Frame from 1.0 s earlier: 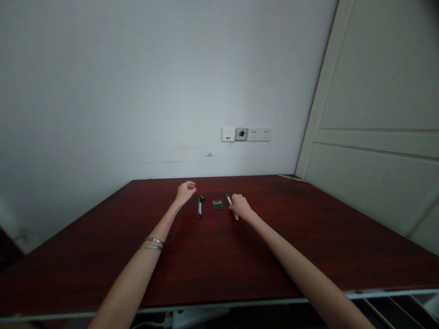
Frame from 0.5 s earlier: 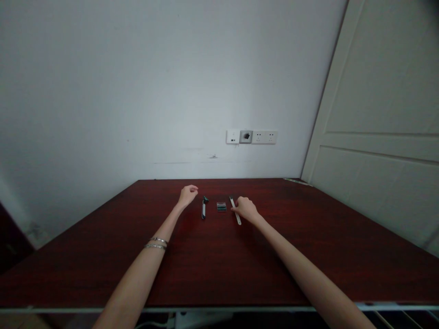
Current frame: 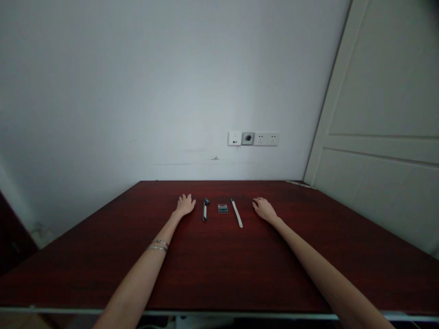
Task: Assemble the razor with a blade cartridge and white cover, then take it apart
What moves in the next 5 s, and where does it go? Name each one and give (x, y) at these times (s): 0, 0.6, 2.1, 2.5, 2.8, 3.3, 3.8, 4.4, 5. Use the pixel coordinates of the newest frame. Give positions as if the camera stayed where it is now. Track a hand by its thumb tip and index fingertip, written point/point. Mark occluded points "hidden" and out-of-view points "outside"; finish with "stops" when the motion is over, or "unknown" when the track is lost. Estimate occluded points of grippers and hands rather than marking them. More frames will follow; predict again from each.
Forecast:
silver and black razor handle: (205, 211) (205, 211) (206, 210) (205, 209) (209, 199) (229, 201) (232, 204) (227, 214) (228, 217)
black and green razor blade cartridge: (207, 202) (207, 202) (207, 202) (207, 200) (212, 189) (233, 186) (233, 188) (222, 197) (220, 204)
left hand: (195, 200)/(190, 195) (196, 202)/(191, 198) (208, 211)/(204, 210) (207, 209)/(204, 208) (211, 200)/(207, 205) (231, 198)/(226, 207) (233, 204)/(230, 212) (210, 192)/(222, 196) (212, 194)/(225, 197)
right hand: (254, 202)/(253, 200) (254, 203)/(253, 201) (255, 203)/(253, 200) (255, 203)/(253, 198) (250, 198)/(245, 193) (235, 194)/(229, 197) (234, 195)/(229, 197) (223, 202)/(224, 208) (224, 202)/(224, 215)

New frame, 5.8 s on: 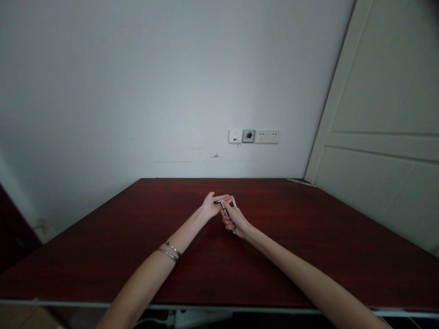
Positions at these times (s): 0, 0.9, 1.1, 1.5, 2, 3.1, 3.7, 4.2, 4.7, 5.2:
silver and black razor handle: (228, 215) (231, 210) (231, 211) (232, 210) (233, 198) (223, 197) (221, 197) (218, 198) stops
black and green razor blade cartridge: (218, 202) (200, 204) (200, 208) (200, 209) (200, 209) hidden hidden hidden hidden hidden
white toothbrush with dark bristles: (235, 203) (235, 203) (235, 203) (235, 203) (235, 203) (235, 203) (237, 211) (239, 190) (234, 191) (233, 192)
left hand: (215, 193)/(228, 196) (198, 190)/(205, 196) (198, 190)/(205, 196) (198, 190)/(202, 193) (208, 184)/(211, 188) (226, 200)/(225, 196) (223, 200)/(223, 197) (221, 201)/(221, 196) (218, 204)/(221, 200) (218, 204)/(222, 198)
right hand: (222, 200)/(223, 213) (227, 196)/(226, 209) (226, 196)/(225, 210) (229, 195)/(224, 207) (231, 191)/(230, 192) (233, 189)/(231, 186) (234, 208)/(235, 207) (241, 193)/(235, 188) (238, 194)/(232, 189) (237, 194)/(231, 190)

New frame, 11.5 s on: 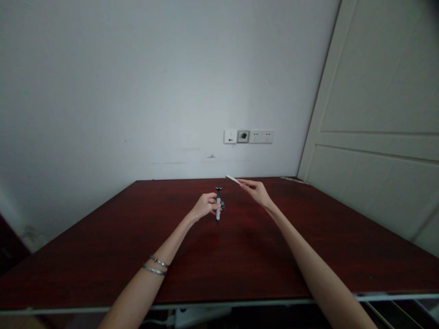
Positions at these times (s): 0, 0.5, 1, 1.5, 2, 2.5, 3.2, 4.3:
white toothbrush with dark bristles: (241, 184) (230, 201) (233, 198) (235, 197) (235, 200) (234, 197) (235, 194) (228, 212)
right hand: (241, 186)/(237, 180) (233, 201)/(226, 195) (236, 199)/(229, 193) (238, 198)/(231, 192) (237, 201)/(230, 195) (237, 199)/(230, 192) (238, 195)/(233, 198) (227, 203)/(226, 211)

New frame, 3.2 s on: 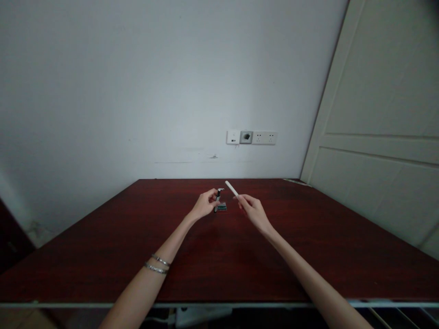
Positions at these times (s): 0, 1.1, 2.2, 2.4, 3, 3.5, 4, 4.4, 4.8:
white toothbrush with dark bristles: (237, 196) (230, 213) (229, 211) (229, 208) (226, 217) (227, 207) (237, 199) (236, 193) (234, 198)
right hand: (240, 196)/(235, 199) (229, 204)/(228, 212) (226, 204)/(226, 211) (227, 203)/(226, 210) (224, 209)/(222, 216) (226, 208)/(223, 214) (241, 200)/(231, 198) (237, 197)/(227, 195) (237, 199)/(227, 196)

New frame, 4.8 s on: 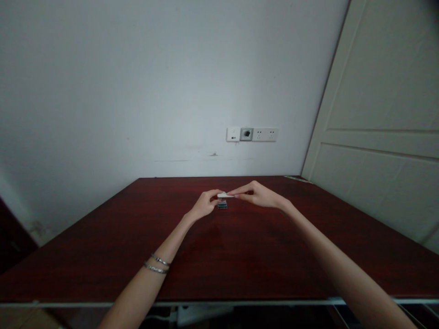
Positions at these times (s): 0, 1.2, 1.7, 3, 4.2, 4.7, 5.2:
white toothbrush with dark bristles: (235, 196) (241, 187) (234, 185) (237, 192) (236, 192) (240, 188) (243, 190)
right hand: (237, 196)/(227, 193) (243, 189)/(234, 185) (234, 187)/(228, 182) (238, 192)/(232, 185) (236, 194)/(229, 188) (241, 189)/(234, 183) (243, 191)/(237, 185)

